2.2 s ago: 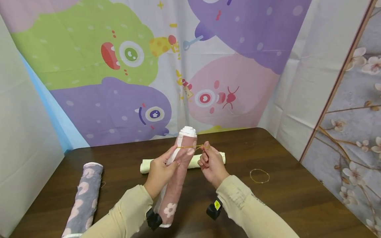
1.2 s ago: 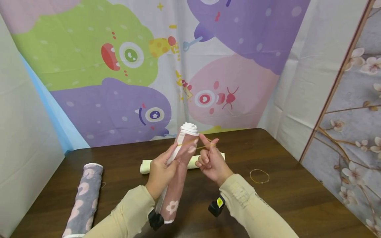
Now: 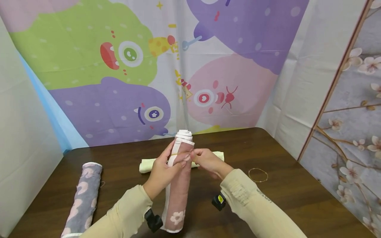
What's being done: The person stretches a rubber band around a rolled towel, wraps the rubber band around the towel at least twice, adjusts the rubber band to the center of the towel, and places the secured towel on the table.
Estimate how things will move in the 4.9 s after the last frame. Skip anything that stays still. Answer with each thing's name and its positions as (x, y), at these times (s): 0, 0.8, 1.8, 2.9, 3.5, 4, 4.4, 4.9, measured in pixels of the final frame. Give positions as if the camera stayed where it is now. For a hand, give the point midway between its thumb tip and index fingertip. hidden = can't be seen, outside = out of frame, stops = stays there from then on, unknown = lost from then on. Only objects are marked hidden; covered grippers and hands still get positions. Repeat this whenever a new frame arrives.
rolled pink floral towel: (180, 181) (172, 194) (176, 196) (178, 189) (181, 174) (185, 171) (186, 184) (189, 196)
tan rubber band: (189, 156) (195, 168) (195, 171) (185, 161) (176, 147) (174, 149) (174, 172) (172, 192)
left hand: (179, 149) (187, 165) (196, 166) (184, 159) (179, 147) (173, 148) (162, 161) (167, 188)

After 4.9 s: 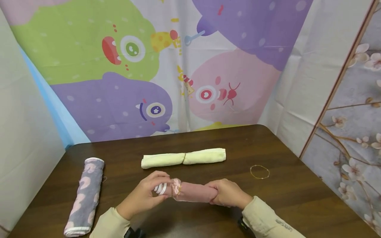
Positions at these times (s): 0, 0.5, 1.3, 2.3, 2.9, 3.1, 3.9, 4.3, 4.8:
rolled pink floral towel: (190, 192) (193, 198) (192, 197) (190, 193) (190, 191) (190, 190) (185, 193) (174, 185) (177, 181)
tan rubber band: (174, 188) (175, 192) hidden (180, 191) (185, 187) (186, 186) hidden hidden hidden
left hand: (169, 184) (168, 190) (172, 178) (169, 179) (168, 180) (171, 177) (173, 175) (170, 173) (163, 168)
right hand: (205, 193) (186, 189) (177, 182) (185, 185) (188, 182) (187, 183) (177, 181) (176, 184) (182, 179)

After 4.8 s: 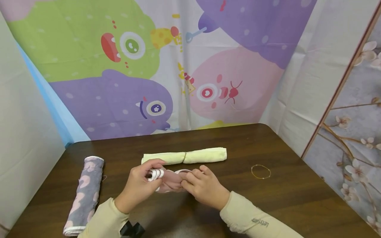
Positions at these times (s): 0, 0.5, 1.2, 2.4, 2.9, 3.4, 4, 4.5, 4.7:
rolled pink floral towel: (177, 181) (176, 180) (192, 191) (182, 184) (183, 184) (182, 180) (179, 175) (179, 172) (181, 176)
tan rubber band: hidden hidden (192, 186) hidden (187, 193) (188, 191) (186, 180) (187, 173) (188, 177)
left hand: (163, 168) (153, 163) (168, 177) (167, 169) (162, 167) (157, 164) (153, 162) (151, 163) (154, 165)
right hand: (183, 179) (192, 177) (189, 180) (188, 183) (193, 186) (195, 185) (193, 180) (201, 172) (205, 174)

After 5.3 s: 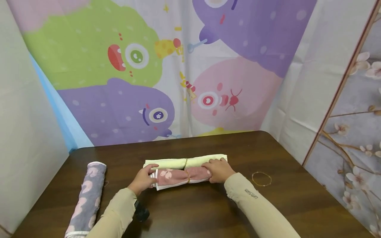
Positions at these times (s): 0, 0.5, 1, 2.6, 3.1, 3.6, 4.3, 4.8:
rolled gray and pink towel: (88, 199) (88, 199) (88, 199) (92, 197) (91, 190) (97, 177) (123, 178) (140, 179)
tan rubber band: (261, 179) (261, 179) (261, 179) (259, 177) (259, 178) (258, 179) (254, 182) (238, 169)
left hand: (158, 171) (154, 169) (144, 170) (100, 176) (100, 169) (108, 156) (133, 158) (150, 160)
right hand: (204, 170) (201, 170) (207, 171) (253, 181) (254, 182) (254, 185) (249, 179) (234, 161)

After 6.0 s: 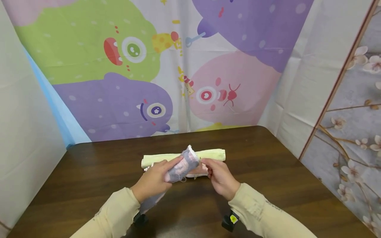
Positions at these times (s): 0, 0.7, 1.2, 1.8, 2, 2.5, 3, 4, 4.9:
rolled gray and pink towel: (164, 182) (167, 182) (166, 181) (171, 183) (173, 181) (170, 181) (174, 186) (175, 190) (175, 183)
tan rubber band: (199, 161) (194, 157) (186, 151) (187, 148) (186, 148) (180, 161) (184, 155) stops
left hand: (175, 168) (180, 173) (173, 163) (176, 159) (177, 159) (173, 159) (174, 158) (180, 154) (165, 148)
right hand: (200, 159) (192, 155) (190, 159) (195, 153) (192, 155) (183, 166) (188, 159) (188, 163) (190, 158)

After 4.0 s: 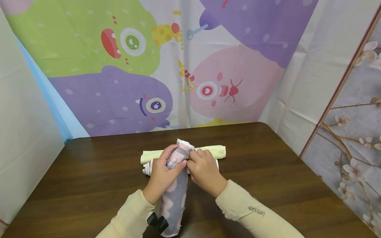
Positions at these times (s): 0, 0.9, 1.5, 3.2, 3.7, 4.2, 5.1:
rolled gray and pink towel: (175, 188) (175, 181) (178, 181) (171, 178) (178, 184) (175, 185) (178, 189)
tan rubber band: (185, 153) (185, 154) (188, 149) hidden (182, 157) (187, 159) (195, 161)
left hand: (180, 151) (165, 145) (167, 149) (154, 144) (170, 150) (184, 160) (191, 171)
right hand: (189, 160) (191, 156) (195, 147) unknown

